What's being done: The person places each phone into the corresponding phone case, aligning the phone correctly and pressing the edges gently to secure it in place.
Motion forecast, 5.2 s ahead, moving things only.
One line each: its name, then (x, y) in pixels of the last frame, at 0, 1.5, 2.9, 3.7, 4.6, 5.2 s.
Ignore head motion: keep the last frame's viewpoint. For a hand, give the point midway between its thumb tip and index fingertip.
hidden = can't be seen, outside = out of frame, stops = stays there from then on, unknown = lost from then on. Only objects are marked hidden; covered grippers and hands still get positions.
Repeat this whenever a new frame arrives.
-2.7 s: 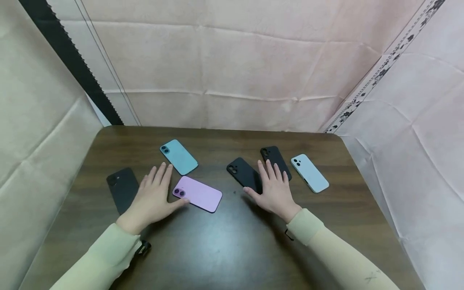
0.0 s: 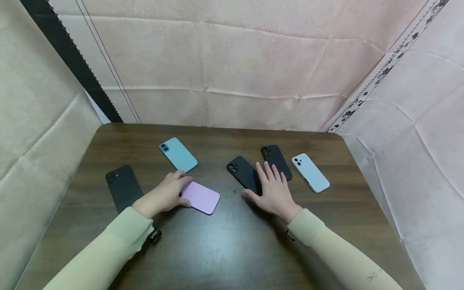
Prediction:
purple phone: (196, 196) (190, 200) (208, 204) (209, 202) (210, 184) (208, 185)
left hand: (191, 191) (184, 198) (201, 198) (201, 195) (190, 178) (190, 176)

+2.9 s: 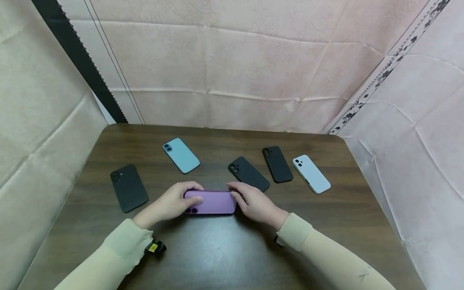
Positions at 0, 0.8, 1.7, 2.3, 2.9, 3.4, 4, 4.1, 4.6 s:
purple phone: (210, 202) (211, 201) (212, 183) (210, 184) (205, 185) (204, 183) (204, 186) stops
left hand: (202, 196) (203, 193) (192, 177) (192, 175) (189, 168) (194, 169) (199, 176) (199, 176) (196, 178)
right hand: (227, 189) (227, 196) (228, 189) (226, 193) (218, 200) (216, 198) (217, 200) (217, 200) (229, 184)

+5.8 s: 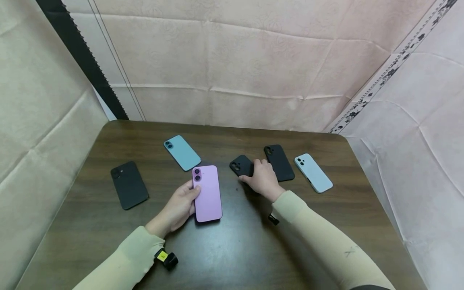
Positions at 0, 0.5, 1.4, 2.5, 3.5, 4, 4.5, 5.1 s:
black phone case: (250, 175) (250, 175) (250, 174) (249, 175) (249, 177) (247, 178) (240, 174) (231, 180)
right hand: (245, 169) (246, 172) (246, 171) (246, 169) (251, 166) (249, 167) (243, 165) (234, 170)

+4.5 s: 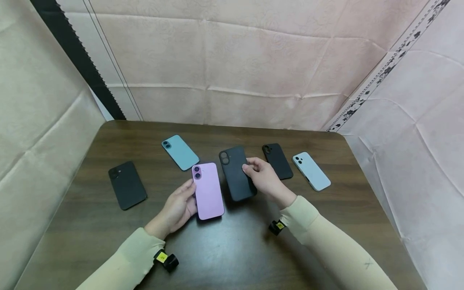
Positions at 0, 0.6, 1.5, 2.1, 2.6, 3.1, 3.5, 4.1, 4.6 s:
black phone case: (238, 173) (229, 179) (223, 186) (222, 188) (220, 188) (218, 188) (218, 188) (216, 190) (215, 190)
left hand: (196, 179) (197, 178) (199, 179) (202, 179) (201, 178) (200, 178) (200, 179) (201, 180) (205, 183)
right hand: (242, 164) (232, 169) (227, 177) (227, 181) (226, 182) (225, 181) (224, 180) (221, 184) (221, 184)

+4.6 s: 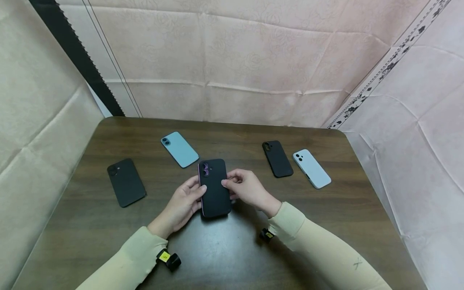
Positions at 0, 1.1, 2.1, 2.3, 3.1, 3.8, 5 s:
purple phone: (213, 188) (214, 190) (216, 194) (217, 194) (217, 194) (216, 196) (213, 199)
black phone case: (215, 188) (215, 190) (216, 194) (217, 194) (217, 194) (216, 196) (213, 199)

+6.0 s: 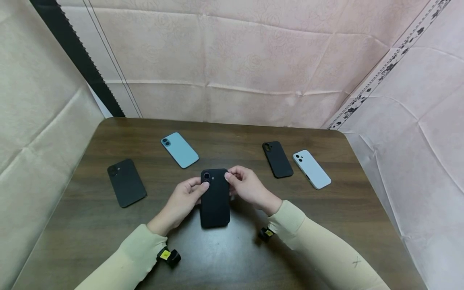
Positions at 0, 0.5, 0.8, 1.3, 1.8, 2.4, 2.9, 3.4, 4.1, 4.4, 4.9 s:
purple phone: (215, 197) (217, 195) (216, 195) (217, 196) (218, 192) (218, 191) (218, 189) (219, 184) (221, 181) (225, 179) (221, 179)
black phone case: (215, 197) (217, 195) (216, 195) (217, 196) (218, 192) (218, 191) (218, 189) (219, 184) (221, 181) (225, 179) (221, 179)
left hand: (208, 183) (211, 191) (211, 191) (211, 192) (213, 196) (212, 197) (212, 195) (213, 199) (215, 196) (220, 195) (215, 195)
right hand: (223, 177) (226, 174) (225, 175) (224, 175) (227, 172) (228, 171) (227, 170) (228, 164) (231, 161) (237, 160) (231, 159)

